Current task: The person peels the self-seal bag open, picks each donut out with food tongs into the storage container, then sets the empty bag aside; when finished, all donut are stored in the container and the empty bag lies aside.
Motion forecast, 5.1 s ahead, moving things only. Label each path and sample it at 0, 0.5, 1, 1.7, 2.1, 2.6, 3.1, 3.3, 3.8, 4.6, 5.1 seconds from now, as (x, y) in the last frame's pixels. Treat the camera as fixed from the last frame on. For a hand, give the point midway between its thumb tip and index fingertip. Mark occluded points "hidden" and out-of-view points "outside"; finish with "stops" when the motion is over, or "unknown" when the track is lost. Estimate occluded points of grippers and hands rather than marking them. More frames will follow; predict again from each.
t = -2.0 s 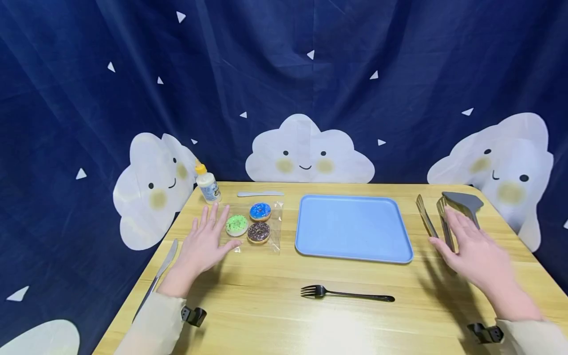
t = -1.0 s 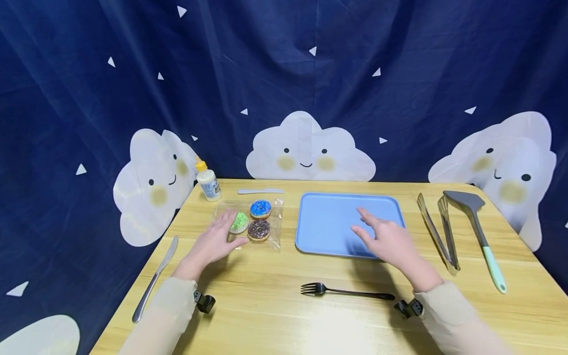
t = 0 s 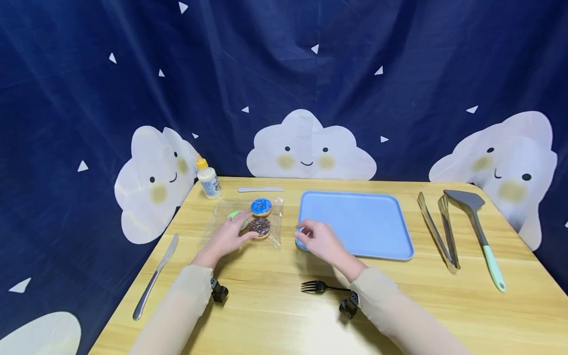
right hand: (293, 232) (281, 236) (277, 237) (277, 239) (272, 237) (267, 241) (267, 247) (266, 247) (272, 241) (281, 238) (288, 234)

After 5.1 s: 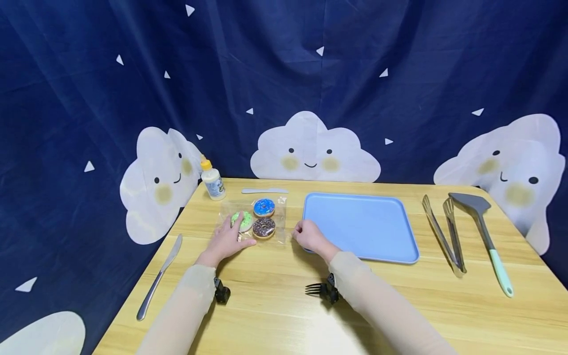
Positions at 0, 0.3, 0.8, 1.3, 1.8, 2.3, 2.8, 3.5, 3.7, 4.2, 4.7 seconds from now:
right hand: (292, 236) (291, 235) (285, 227) (276, 233) (282, 231) (292, 229) (288, 228) (284, 227) (288, 227) (289, 226) (280, 219)

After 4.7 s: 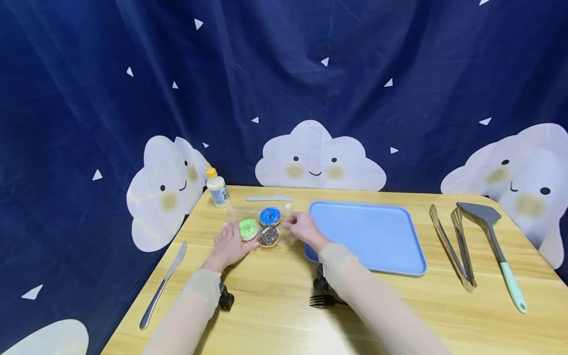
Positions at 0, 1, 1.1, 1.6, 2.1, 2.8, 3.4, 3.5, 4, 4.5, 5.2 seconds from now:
right hand: (284, 227) (295, 226) (296, 226) (293, 221) (287, 220) (291, 218) (292, 221) (294, 221) (294, 220) (283, 211) (291, 215)

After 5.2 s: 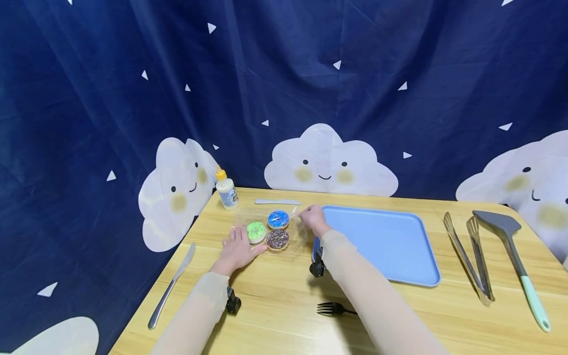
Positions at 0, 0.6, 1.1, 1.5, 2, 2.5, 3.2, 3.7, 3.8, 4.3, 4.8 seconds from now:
right hand: (300, 219) (305, 219) (296, 213) (301, 217) (307, 217) (309, 213) (313, 217) (307, 214) (308, 212) (332, 213) (380, 219)

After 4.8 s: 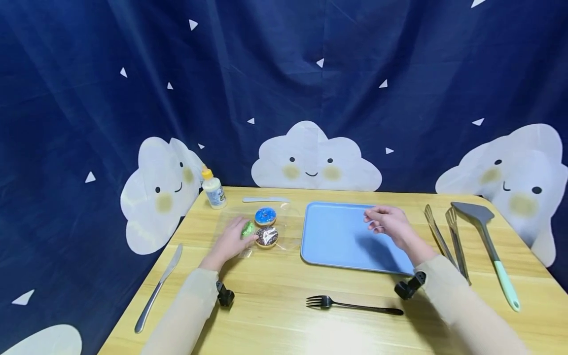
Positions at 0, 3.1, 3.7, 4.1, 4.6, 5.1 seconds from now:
metal food tongs: (447, 241) hidden (367, 226) (335, 227) (323, 227) (324, 229)

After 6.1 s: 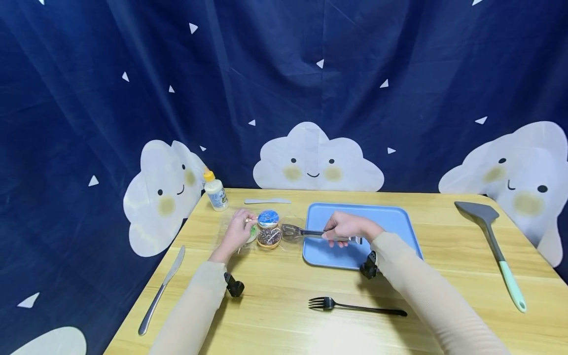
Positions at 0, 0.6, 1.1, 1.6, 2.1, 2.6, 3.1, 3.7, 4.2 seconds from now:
chocolate sprinkled donut: (269, 238) (269, 238) (269, 238) (269, 242) (277, 237) (284, 237) (293, 234) (328, 225) (365, 222)
metal food tongs: (322, 235) (323, 240) (320, 243) (318, 242) (328, 239) (336, 240) (347, 239) (384, 241) (424, 249)
right hand: (324, 241) (327, 245) (326, 248) (324, 247) (335, 244) (342, 244) (353, 243) (394, 249) (435, 257)

